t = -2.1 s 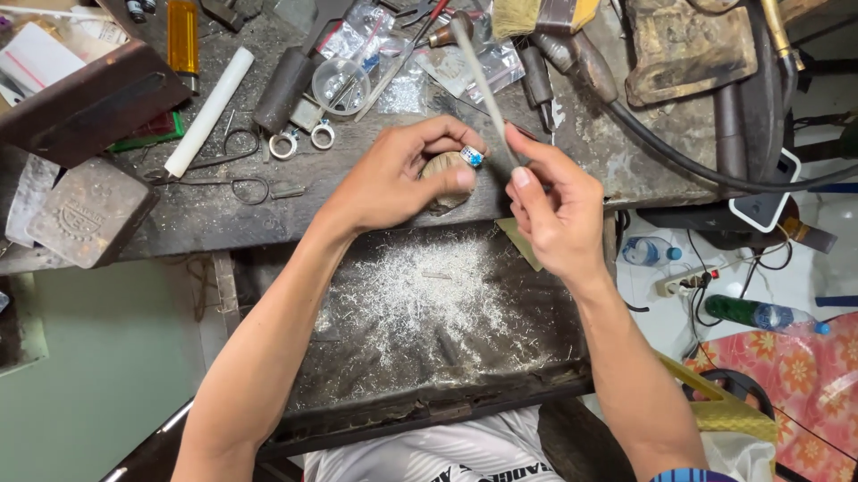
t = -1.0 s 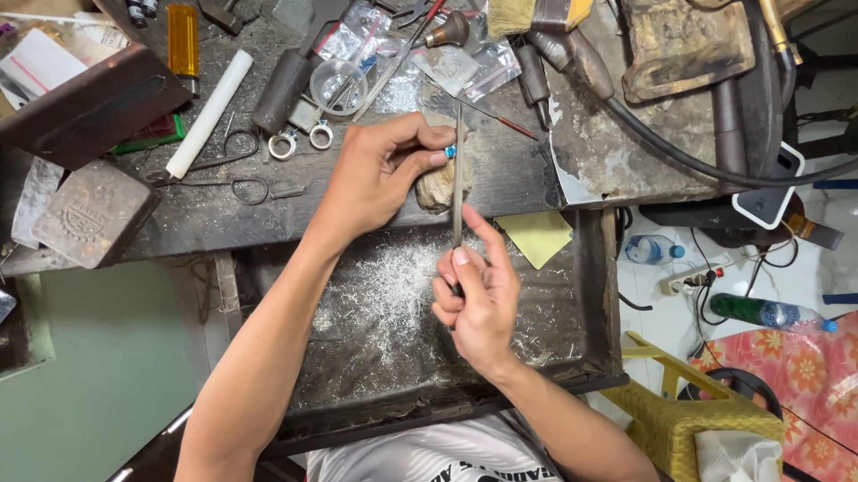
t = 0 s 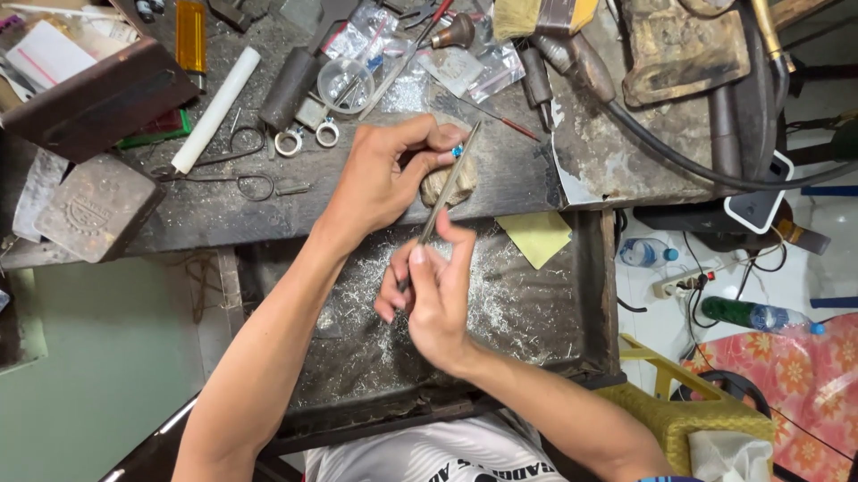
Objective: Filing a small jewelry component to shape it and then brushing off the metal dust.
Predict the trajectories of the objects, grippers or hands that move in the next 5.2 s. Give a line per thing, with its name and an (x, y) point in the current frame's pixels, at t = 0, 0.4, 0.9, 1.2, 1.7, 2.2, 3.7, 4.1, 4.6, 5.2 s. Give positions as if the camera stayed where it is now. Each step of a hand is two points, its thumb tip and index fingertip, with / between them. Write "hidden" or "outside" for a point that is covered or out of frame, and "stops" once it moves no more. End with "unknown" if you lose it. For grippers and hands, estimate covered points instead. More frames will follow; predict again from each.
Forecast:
silver ring with blue stone: (456, 151) (456, 151) (456, 150) (456, 151) (455, 151) (456, 150) (457, 151) (457, 152) (457, 150) (480, 154)
long steel hand file: (441, 204) (441, 201) (447, 193) (448, 201) (457, 198) (452, 218) (429, 220) (445, 199) (493, 171) (495, 194)
left hand: (458, 154)/(451, 155) (458, 154)/(452, 155) (458, 156)/(452, 155) (456, 157)/(449, 156) (453, 156)/(449, 157) (458, 157)/(452, 156) (460, 156)/(451, 157) (460, 156)/(452, 155) (462, 155)/(456, 149) (473, 155)/(487, 142)
right hand: (419, 252)/(428, 221) (414, 251)/(426, 219) (427, 248)/(432, 217) (434, 255)/(434, 228) (449, 251)/(442, 225) (439, 270)/(430, 244) (401, 262)/(412, 226) (428, 243)/(436, 208) (486, 222)/(494, 171) (509, 239)/(504, 195)

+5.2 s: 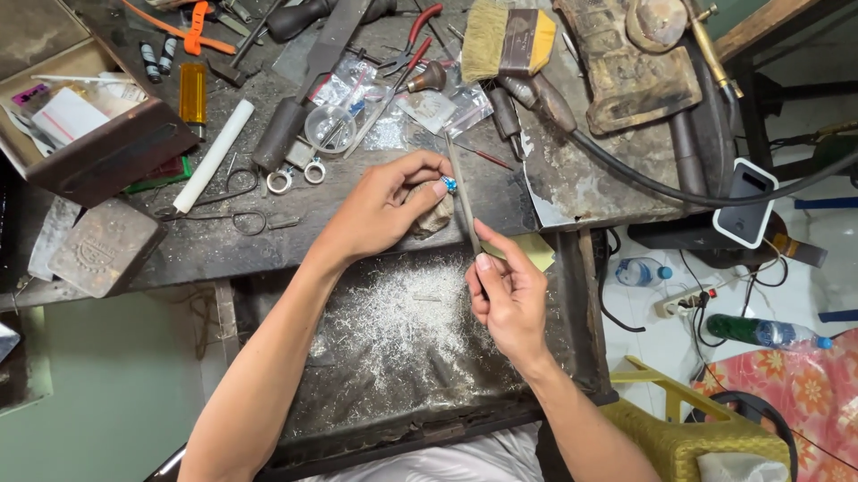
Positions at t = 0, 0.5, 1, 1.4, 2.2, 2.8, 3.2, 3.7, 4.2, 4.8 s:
silver ring with blue stone: (449, 185) (448, 184) (447, 183) (447, 183) (447, 184) (445, 185) (445, 185) (436, 167) (429, 172) (437, 180)
long steel hand file: (469, 221) (462, 223) (457, 199) (453, 207) (460, 221) (455, 180) (459, 188) (481, 181) (450, 220) (442, 223)
left hand: (443, 186)/(455, 174) (442, 186)/(457, 174) (444, 186)/(458, 171) (443, 185)/(457, 170) (441, 185)/(455, 174) (443, 187)/(455, 175) (444, 186)/(456, 174) (439, 177)/(449, 162) (425, 173)/(432, 165) (434, 179)/(433, 177)
right hand: (484, 262)/(477, 222) (464, 262)/(453, 233) (448, 234)/(442, 211) (442, 249)/(439, 224) (461, 258)/(449, 238) (464, 218)/(449, 197) (476, 222)/(459, 204) (500, 228)/(490, 186) (459, 267)/(457, 219) (438, 277)/(445, 229)

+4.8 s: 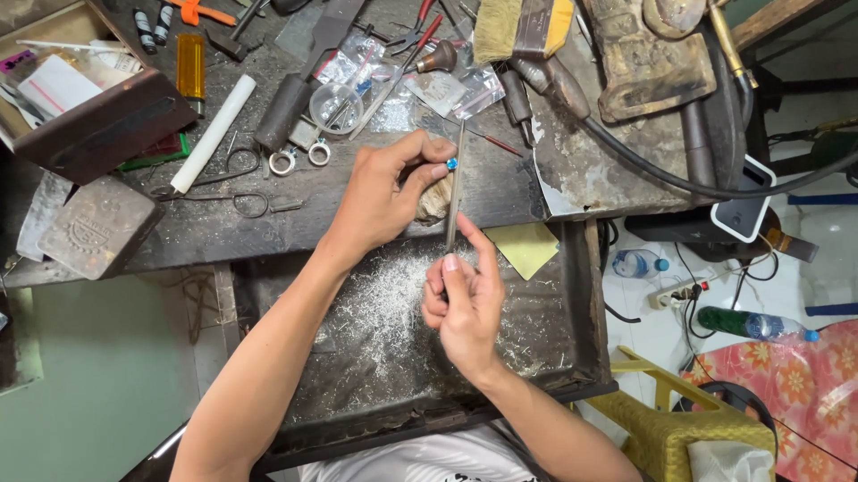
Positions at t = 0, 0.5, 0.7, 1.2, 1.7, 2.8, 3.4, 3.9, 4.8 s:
silver ring with blue stone: (450, 165) (449, 162) (450, 164) (474, 192) (465, 187) (468, 192) stops
long steel hand file: (453, 210) (445, 199) (446, 208) (497, 206) (502, 206) (493, 221) (493, 215) (494, 214) (500, 209)
left hand: (447, 163)/(447, 162) (449, 166)/(445, 167) (449, 166)/(450, 166) (479, 202)/(482, 185) (470, 199)/(477, 184) (471, 198)/(479, 189) (465, 199)/(472, 192) (468, 199)/(474, 187) (465, 201)/(478, 184)
right hand: (448, 264)/(456, 216) (431, 246)/(432, 222) (430, 262)/(433, 230) (510, 242)/(505, 206) (517, 241)/(509, 209) (510, 250)/(494, 227) (511, 245)/(496, 227) (512, 239)/(495, 221) (519, 229)/(502, 218)

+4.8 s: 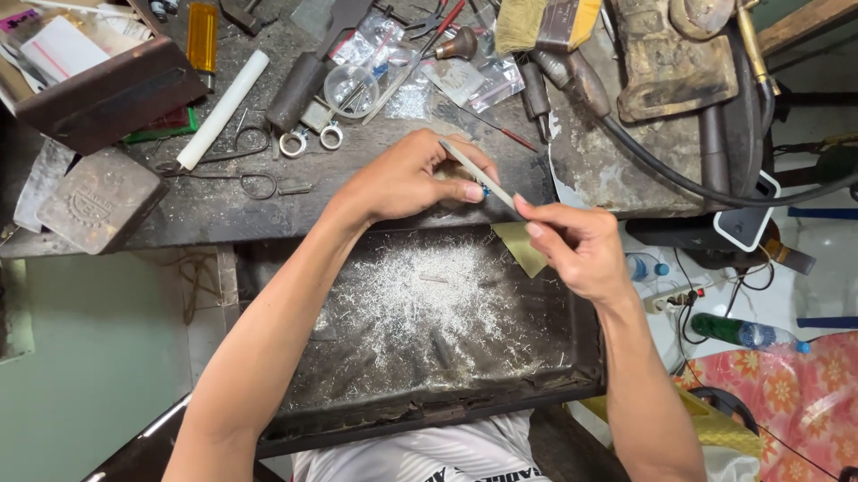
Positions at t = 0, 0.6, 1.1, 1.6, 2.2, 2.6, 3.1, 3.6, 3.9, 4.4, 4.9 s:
silver ring with blue stone: (484, 190) (482, 190) (482, 193) (482, 194) (484, 194) (483, 192) (484, 188) (483, 190) (482, 189) (482, 187) (472, 164)
long steel hand file: (515, 205) (496, 189) (507, 197) (505, 196) (492, 188) (493, 190) (508, 200) (496, 195) (497, 199) (491, 186) (502, 165)
left hand: (481, 195)/(495, 178) (484, 200)/(498, 181) (479, 199)/(494, 180) (480, 201)/(494, 181) (481, 204)/(495, 185) (479, 199)/(495, 182) (479, 197)/(493, 181) (483, 195)/(493, 174) (485, 195)/(488, 174) (490, 194)/(495, 179) (476, 175)/(465, 156)
right hand: (533, 226)/(516, 215) (523, 213)/(505, 207) (532, 215)/(511, 207) (533, 216)/(512, 208) (524, 211)/(502, 205) (523, 213)/(502, 205) (531, 224)/(514, 217) (512, 226)/(495, 209) (510, 235)/(494, 212) (503, 218)/(489, 198) (514, 173)/(510, 169)

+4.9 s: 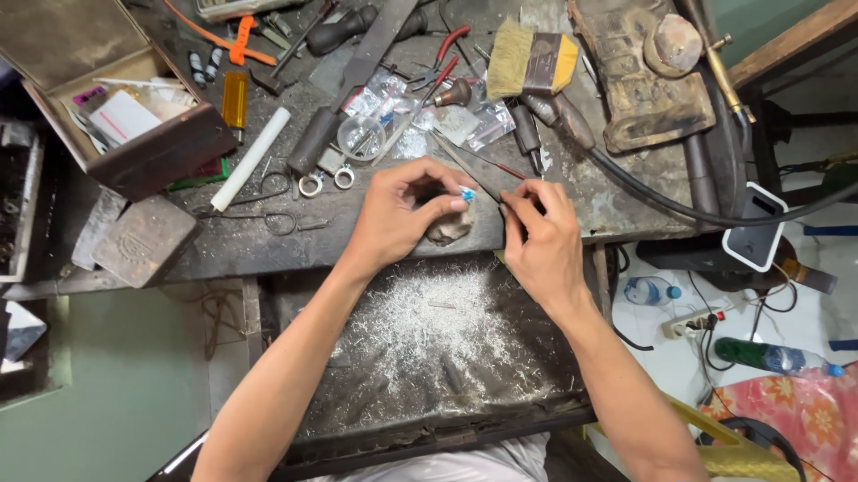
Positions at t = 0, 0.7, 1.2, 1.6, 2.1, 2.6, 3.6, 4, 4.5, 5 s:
silver ring with blue stone: (466, 195) (450, 174) (440, 168) (433, 165) (428, 157) (428, 168) (430, 170) (429, 168) (428, 166) (429, 156)
wide yellow paintbrush: (536, 62) (529, 46) (487, 156) (499, 141) (510, 137) (515, 139) (499, 145) (479, 154) (589, 72) (554, 58)
left hand: (471, 205)/(461, 189) (452, 180)/(446, 148) (434, 171)/(436, 142) (428, 172)/(434, 138) (434, 165)/(426, 133) (447, 182)/(429, 145) (445, 176)/(442, 155) (442, 176)/(441, 159) (443, 177)/(432, 156) (442, 170)/(435, 162)
right hand: (508, 203)/(504, 199) (522, 82)/(565, 64) (514, 157)/(527, 124) (514, 149)/(559, 91) (526, 160)/(559, 116) (537, 163)/(570, 117) (514, 157)/(524, 127) (506, 158)/(520, 123) (610, 65)/(644, 37) (505, 172)/(498, 159)

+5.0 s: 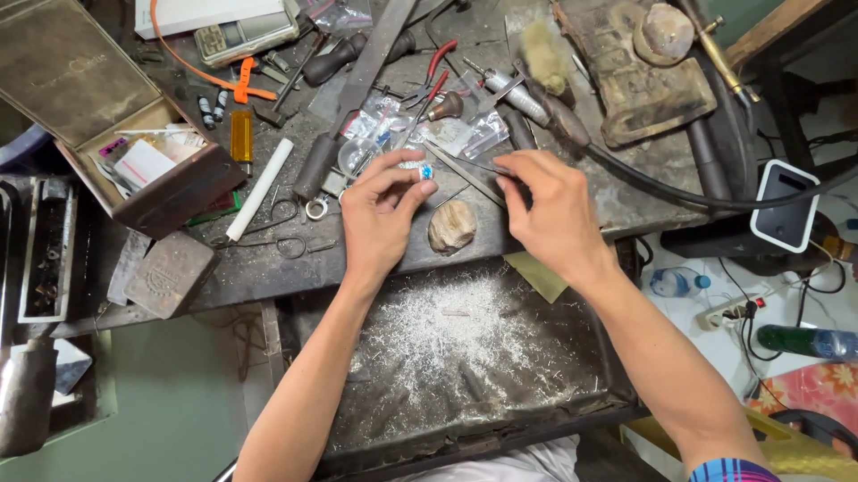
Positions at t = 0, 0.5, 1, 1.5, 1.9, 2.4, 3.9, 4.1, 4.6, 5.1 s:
silver ring with blue stone: (424, 170) (419, 167) (415, 165) (431, 174) (433, 182) (435, 188) (329, 167) (330, 168) (449, 195) (437, 188)
long steel hand file: (491, 195) (491, 195) (491, 195) (491, 195) (491, 195) (491, 195) (491, 195) (488, 204) (484, 215) (484, 215)
left hand: (438, 183)/(430, 175) (419, 172)/(417, 180) (421, 173)/(417, 178) (435, 183)/(411, 185) (441, 190)/(439, 168) (443, 200)/(440, 173) (339, 173)/(318, 163) (340, 175)/(321, 165) (447, 197)/(456, 185) (438, 193)/(440, 184)
right hand: (500, 178)/(492, 166) (510, 181)/(493, 173) (514, 183)/(502, 173) (497, 201)/(487, 196) (490, 196)/(479, 189) (488, 208)/(475, 205) (513, 201)/(500, 191) (499, 204)/(492, 197) (462, 130)/(425, 113) (428, 116)/(411, 116)

